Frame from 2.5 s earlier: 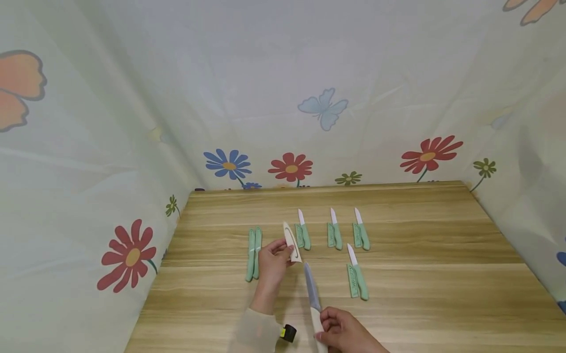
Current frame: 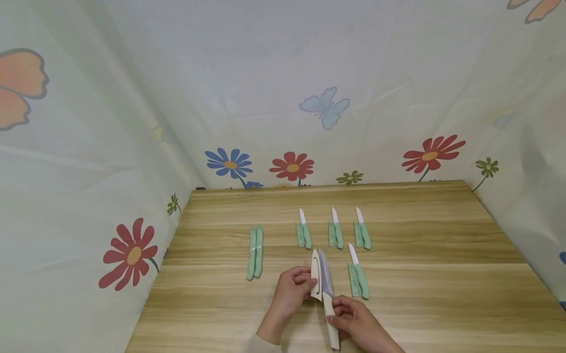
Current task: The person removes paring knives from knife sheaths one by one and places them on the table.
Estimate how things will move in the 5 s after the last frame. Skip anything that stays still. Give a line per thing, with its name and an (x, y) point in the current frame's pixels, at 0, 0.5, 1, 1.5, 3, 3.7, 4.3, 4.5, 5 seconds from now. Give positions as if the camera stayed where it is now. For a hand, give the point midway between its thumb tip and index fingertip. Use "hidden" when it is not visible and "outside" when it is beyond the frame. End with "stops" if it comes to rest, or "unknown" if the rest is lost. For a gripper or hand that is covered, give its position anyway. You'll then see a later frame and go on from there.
cream-handled steel knife: (328, 296) (329, 294) (329, 291) (327, 284) (328, 277) stops
left hand: (320, 272) (322, 275) (322, 277) (320, 279) (321, 274) (322, 272) (321, 269) (320, 269) (305, 269)
right hand: (329, 310) (330, 306) (330, 301) (330, 289) (333, 283) (335, 283) (336, 281) (335, 281) (316, 279)

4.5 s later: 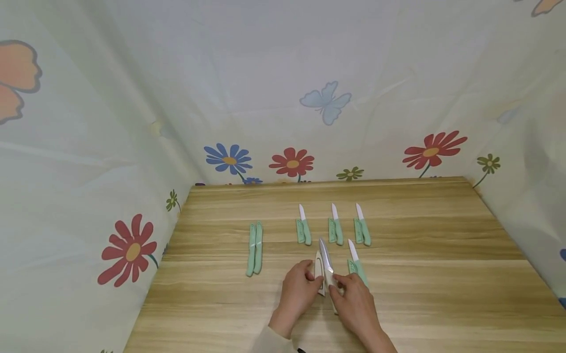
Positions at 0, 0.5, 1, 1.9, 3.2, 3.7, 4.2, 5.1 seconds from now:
green-handled paring knife: (258, 249) (258, 249) (258, 249) (260, 248) (270, 256) (281, 261) (294, 263) (314, 268)
green knife sheath: (259, 233) (259, 233) (259, 233) (259, 232) (266, 238) (279, 241) (292, 242) (312, 247)
left hand: (320, 266) (305, 265) (275, 257) (270, 258) (272, 255) (285, 262) (298, 265) (317, 271)
right hand: (334, 277) (315, 276) (291, 265) (271, 257) (285, 264) (290, 264) (300, 266) (319, 271)

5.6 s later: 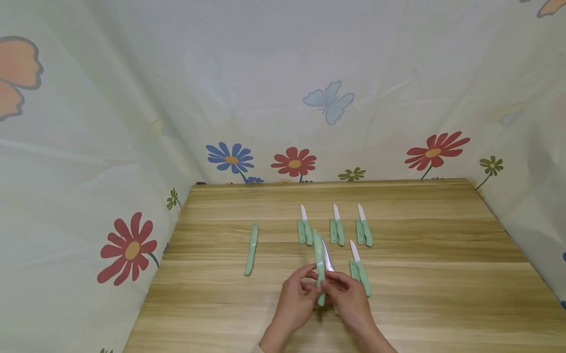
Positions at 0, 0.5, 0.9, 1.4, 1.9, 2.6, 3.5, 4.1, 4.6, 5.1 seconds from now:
green-handled paring knife: (321, 270) (325, 271) (326, 274) (327, 275) (326, 275) (325, 276) (322, 281) (321, 283) stops
green knife sheath: (318, 247) (322, 248) (324, 251) (325, 251) (325, 252) (323, 253) (318, 257) stops
left hand: (324, 273) (327, 275) (328, 278) (329, 279) (329, 279) (328, 279) (321, 254) stops
right hand: (325, 274) (328, 276) (329, 278) (330, 279) (330, 280) (329, 281) (326, 284) stops

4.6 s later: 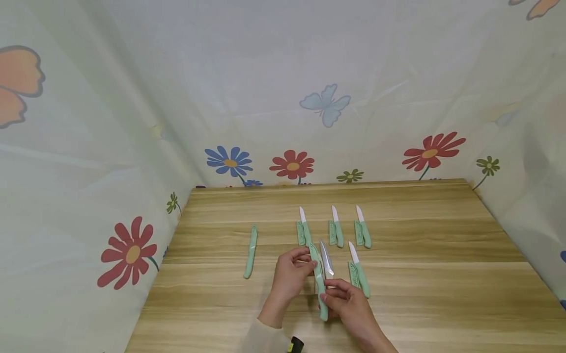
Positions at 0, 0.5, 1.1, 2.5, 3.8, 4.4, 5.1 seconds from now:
green-handled paring knife: (320, 285) (320, 287) (318, 292) (316, 297) (313, 304) (315, 301) (317, 297)
green knife sheath: (316, 260) (316, 261) (311, 258) (310, 259) (301, 256) (299, 258) (303, 262)
left hand: (319, 254) (319, 255) (315, 252) (313, 251) (303, 248) (302, 250) (308, 254)
right hand: (325, 285) (325, 287) (322, 292) (319, 298) (316, 306) (319, 303) (321, 298)

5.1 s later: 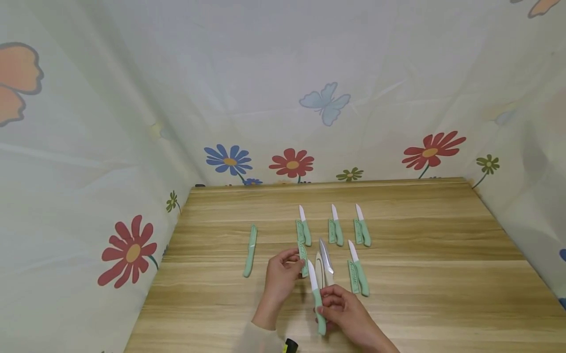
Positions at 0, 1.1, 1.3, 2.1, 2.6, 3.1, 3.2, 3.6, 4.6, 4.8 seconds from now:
green-handled paring knife: (317, 295) (321, 290) (320, 289) (316, 287) (310, 281) (301, 279) (301, 279) (299, 274) (299, 268) (298, 268)
green knife sheath: (302, 261) (309, 267) (310, 268) (305, 273) (296, 276) (292, 277) (291, 277) (292, 272) stops
left hand: (307, 253) (314, 260) (314, 262) (310, 264) (300, 268) (295, 270) (294, 269) (294, 268) (296, 271) (297, 273)
right hand: (321, 297) (324, 290) (324, 290) (320, 289) (313, 282) (305, 276) (304, 276) (304, 274) (304, 271) (303, 268)

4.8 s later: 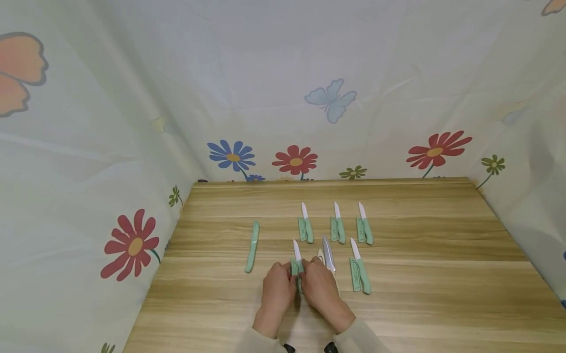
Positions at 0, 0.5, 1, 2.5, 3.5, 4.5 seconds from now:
green paring knife with sheath: (253, 246) (253, 246) (253, 246) (253, 244) (262, 248) (283, 250)
left hand: (299, 270) (298, 270) (295, 265) (258, 249) (268, 252) (290, 257)
right hand: (305, 266) (306, 265) (304, 264) (266, 259) (274, 255) (290, 255)

